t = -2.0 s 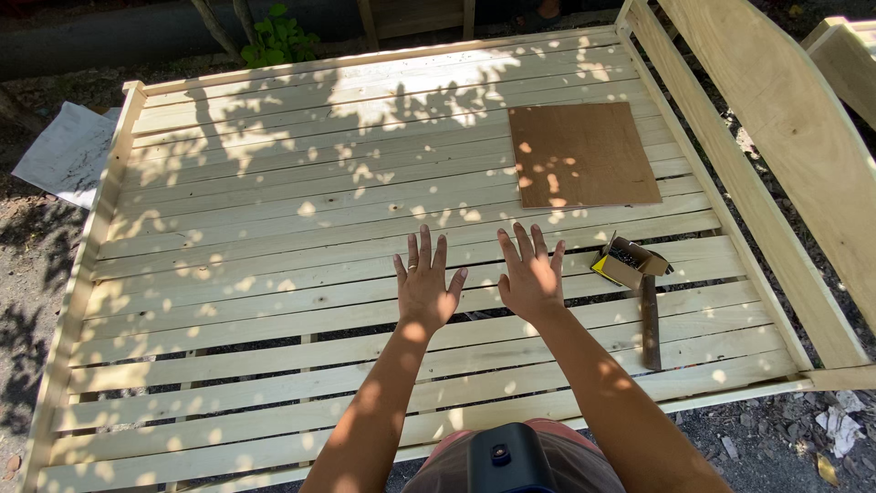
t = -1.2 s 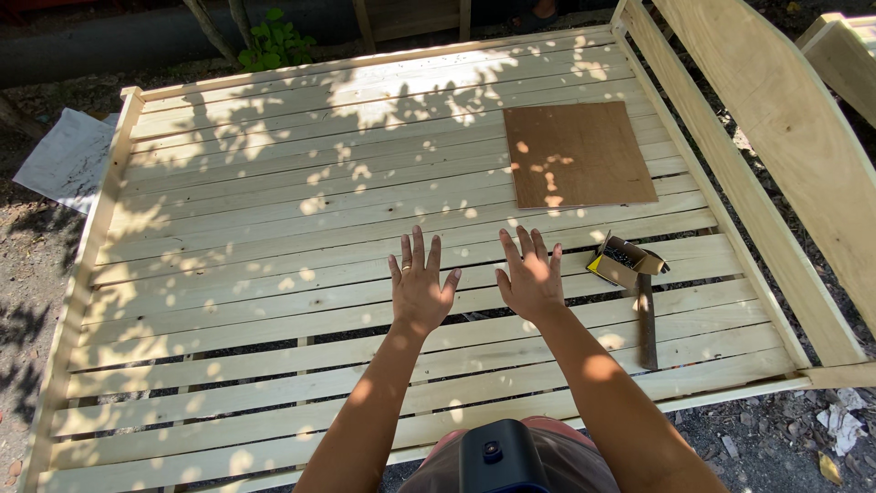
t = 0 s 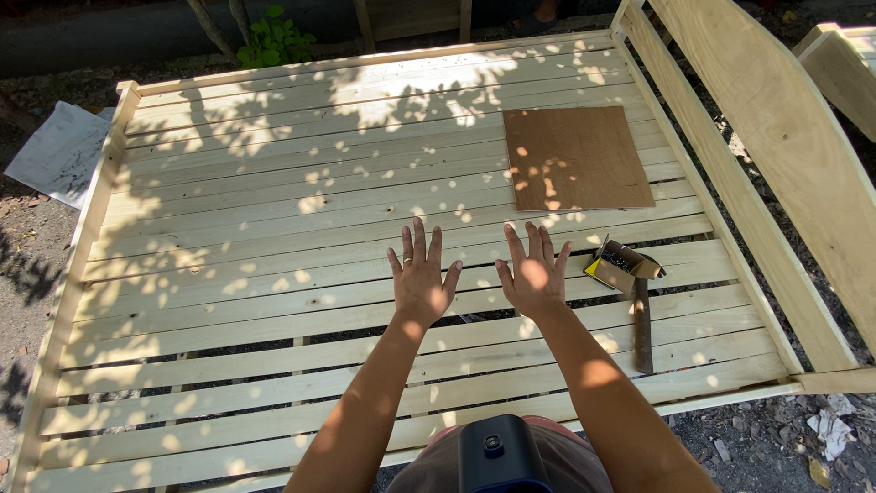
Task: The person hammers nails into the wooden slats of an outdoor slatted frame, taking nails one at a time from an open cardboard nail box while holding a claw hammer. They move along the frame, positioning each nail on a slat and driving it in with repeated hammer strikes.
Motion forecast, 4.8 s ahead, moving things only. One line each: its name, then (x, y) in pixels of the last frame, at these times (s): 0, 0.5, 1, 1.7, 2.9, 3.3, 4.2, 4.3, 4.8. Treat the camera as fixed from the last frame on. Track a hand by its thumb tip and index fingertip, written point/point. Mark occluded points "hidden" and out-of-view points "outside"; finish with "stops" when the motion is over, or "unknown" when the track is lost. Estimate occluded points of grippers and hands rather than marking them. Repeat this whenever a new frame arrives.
claw hammer with wooden handle: (641, 312) (641, 312) (641, 312) (641, 312) (641, 312) (641, 312) (627, 324) (632, 322) (647, 310)
yellow cardboard nail box: (620, 268) (620, 268) (620, 268) (620, 268) (614, 269) (597, 282) (593, 293) (594, 294) (612, 279)
left hand: (459, 263)/(434, 229) (459, 259)/(436, 225) (477, 264)/(457, 227) (569, 294)/(577, 255) (589, 273)/(602, 244) (594, 278)/(593, 276) (588, 286)/(590, 289) (589, 287)/(591, 287) (598, 267)/(595, 268)
right hand: (496, 258)/(507, 220) (499, 255)/(511, 218) (519, 264)/(533, 224) (624, 327)/(655, 283) (695, 329)/(703, 305) (641, 309)/(648, 296) (613, 293)/(621, 297) (623, 292)/(624, 298) (628, 297)/(644, 300)

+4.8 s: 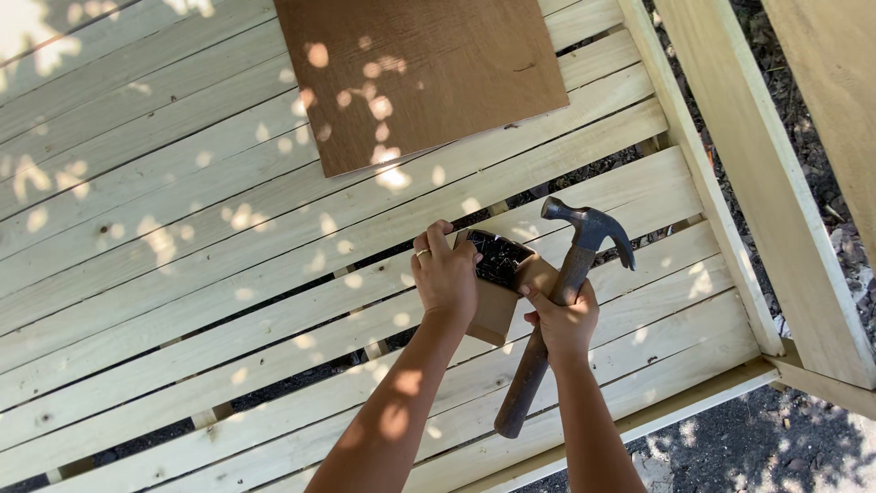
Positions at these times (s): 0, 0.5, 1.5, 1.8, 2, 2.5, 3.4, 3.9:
claw hammer with wooden handle: (557, 304) (476, 290) (63, 411) (102, 421) (129, 437) (222, 457) (305, 459) (323, 439)
yellow cardboard nail box: (495, 278) (410, 300) (16, 448) (3, 460) outside stops
small steel nail: hidden hidden hidden hidden hidden (120, 463) outside outside
left hand: (474, 256)/(468, 259) (382, 290)/(380, 274) (19, 437)/(23, 440) (9, 450)/(11, 454) outside (119, 464)/(117, 448) outside outside
right hand: (529, 287)/(554, 285) (453, 282)/(477, 272) (63, 401)/(76, 385) (88, 398)/(117, 389) (126, 407)/(149, 403) (221, 432)/(233, 426) (314, 461)/(315, 439) (338, 432)/(321, 412)

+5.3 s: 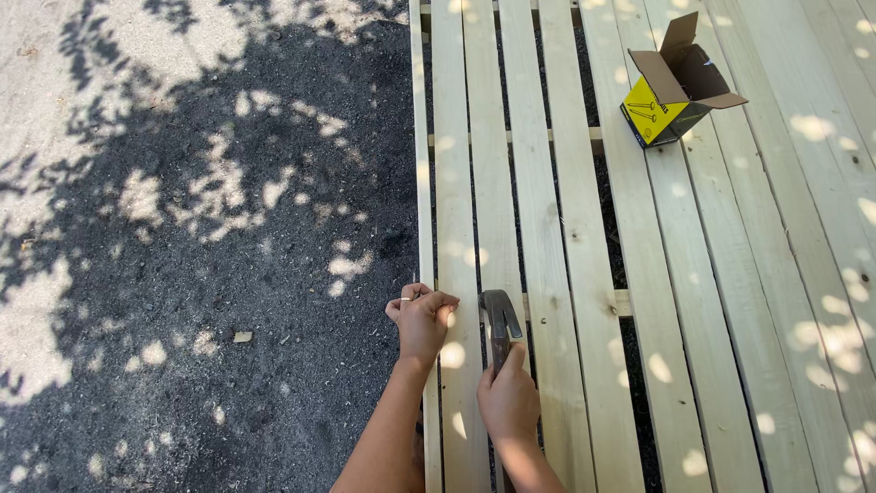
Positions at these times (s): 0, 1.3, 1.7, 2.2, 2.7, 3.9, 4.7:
left hand: (452, 306)/(455, 303) (459, 310)/(451, 286) (459, 309)/(452, 287) (460, 309)/(454, 287) (461, 307)/(457, 284) (475, 325)/(424, 296) (476, 322)/(430, 293)

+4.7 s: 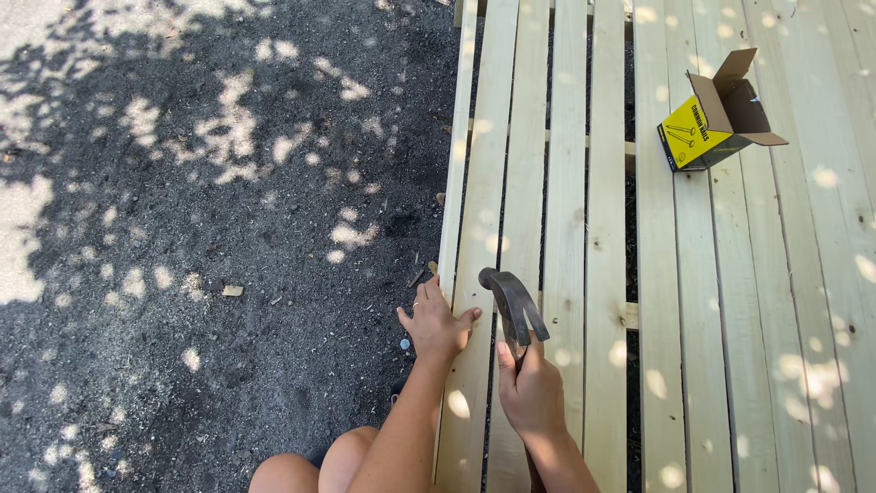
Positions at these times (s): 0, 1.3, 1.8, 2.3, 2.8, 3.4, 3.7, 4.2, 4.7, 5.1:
claw hammer with wooden handle: (520, 356) (524, 376) (494, 385) (444, 398) (421, 386) (390, 360) (400, 362) (478, 387) (561, 256) (615, 208)
left hand: (479, 312)/(436, 277) (452, 323)/(458, 321) (446, 339)/(474, 300) (431, 301)/(458, 300) (429, 302)/(459, 301) (429, 286)/(456, 298) (432, 277)/(455, 299) (494, 270)/(533, 271) (679, 127)/(685, 135) (643, 174)/(642, 173)
right hand: (500, 346)/(518, 331) (513, 360)/(519, 374) (491, 356)/(495, 369) (456, 370)/(451, 384) (435, 358)/(442, 372) (382, 359)/(399, 370) (391, 355)/(402, 374) (491, 352)/(489, 369) (570, 232)/(577, 245) (622, 184)/(630, 198)

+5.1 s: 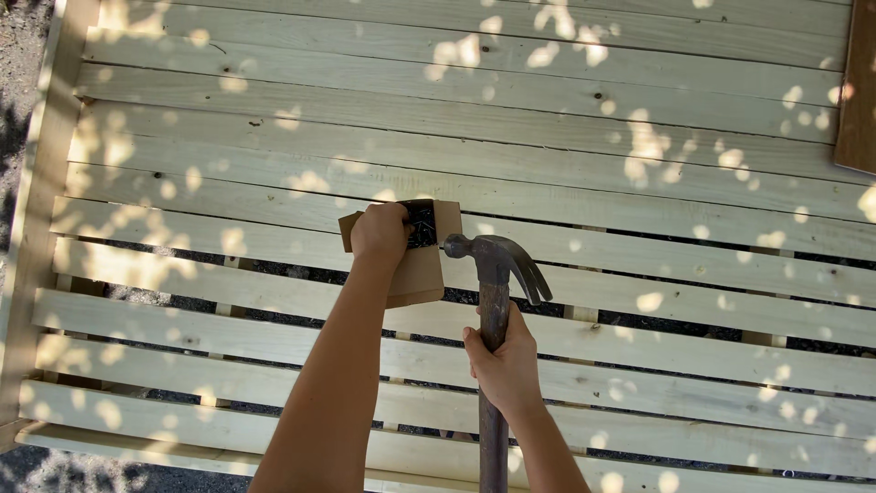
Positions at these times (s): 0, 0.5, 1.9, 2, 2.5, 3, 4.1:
claw hammer with wooden handle: (494, 342) (505, 347) (650, 487) outside outside stops
left hand: (405, 227)/(402, 226) (391, 227)/(392, 229) (552, 399)/(550, 395) (549, 400)/(546, 394) (547, 391)/(542, 386) (545, 391)/(540, 388) (542, 395)/(539, 394)
right hand: (467, 329)/(477, 314) (477, 336)/(488, 323) (625, 470)/(632, 454) (621, 475)/(627, 459) (605, 482)/(611, 468) stops

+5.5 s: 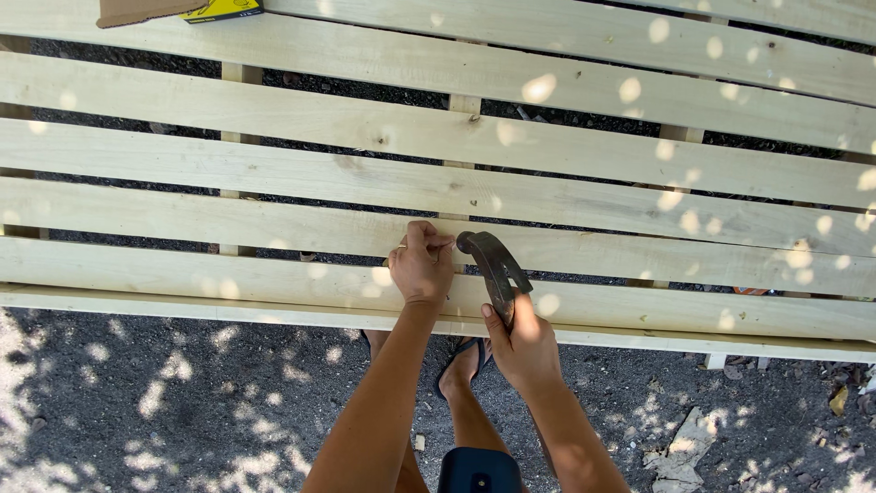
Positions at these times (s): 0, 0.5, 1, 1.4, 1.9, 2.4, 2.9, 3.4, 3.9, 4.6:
claw hammer with wooden handle: (512, 322) (495, 312) (508, 314) (508, 312) (501, 311) (500, 309) (507, 314) (520, 327) (530, 339) (496, 314)
left hand: (447, 244)/(433, 233) (445, 248)/(432, 231) (453, 250)/(432, 232) (445, 258)/(434, 226) (448, 256)/(436, 226) (447, 257)/(437, 225) (449, 258)/(438, 227) (447, 263)/(426, 210) (455, 280)/(421, 214) (438, 299)/(426, 213)
right hand: (486, 309)/(501, 296) (474, 307)/(500, 293) (484, 303)/(502, 291) (485, 306)/(499, 291) (478, 302)/(494, 285) (479, 297)/(497, 289) (482, 304)/(501, 300) (500, 311)/(517, 302) (513, 320)/(525, 326) (473, 301)/(493, 296)

